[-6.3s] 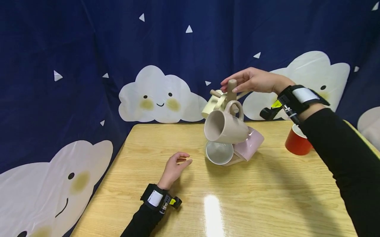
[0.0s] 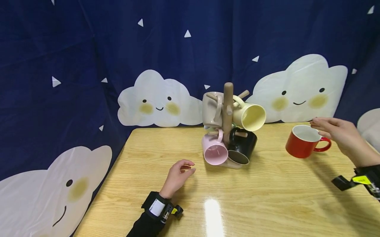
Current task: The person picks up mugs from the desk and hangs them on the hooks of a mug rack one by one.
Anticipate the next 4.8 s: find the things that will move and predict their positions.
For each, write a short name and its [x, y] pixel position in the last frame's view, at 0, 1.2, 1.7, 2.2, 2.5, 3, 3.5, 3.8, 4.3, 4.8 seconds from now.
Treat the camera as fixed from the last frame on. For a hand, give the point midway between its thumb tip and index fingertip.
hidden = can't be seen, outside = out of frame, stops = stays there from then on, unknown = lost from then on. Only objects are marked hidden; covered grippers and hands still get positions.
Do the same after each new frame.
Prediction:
red mug: [303, 142] [303, 142] [304, 142] [305, 140] [270, 161] [234, 190] [225, 184] [225, 183] [208, 137] [215, 130]
left hand: [197, 167] [199, 169] [199, 168] [200, 169] [204, 170] [212, 168] [229, 173] [230, 172] [210, 130] [214, 123]

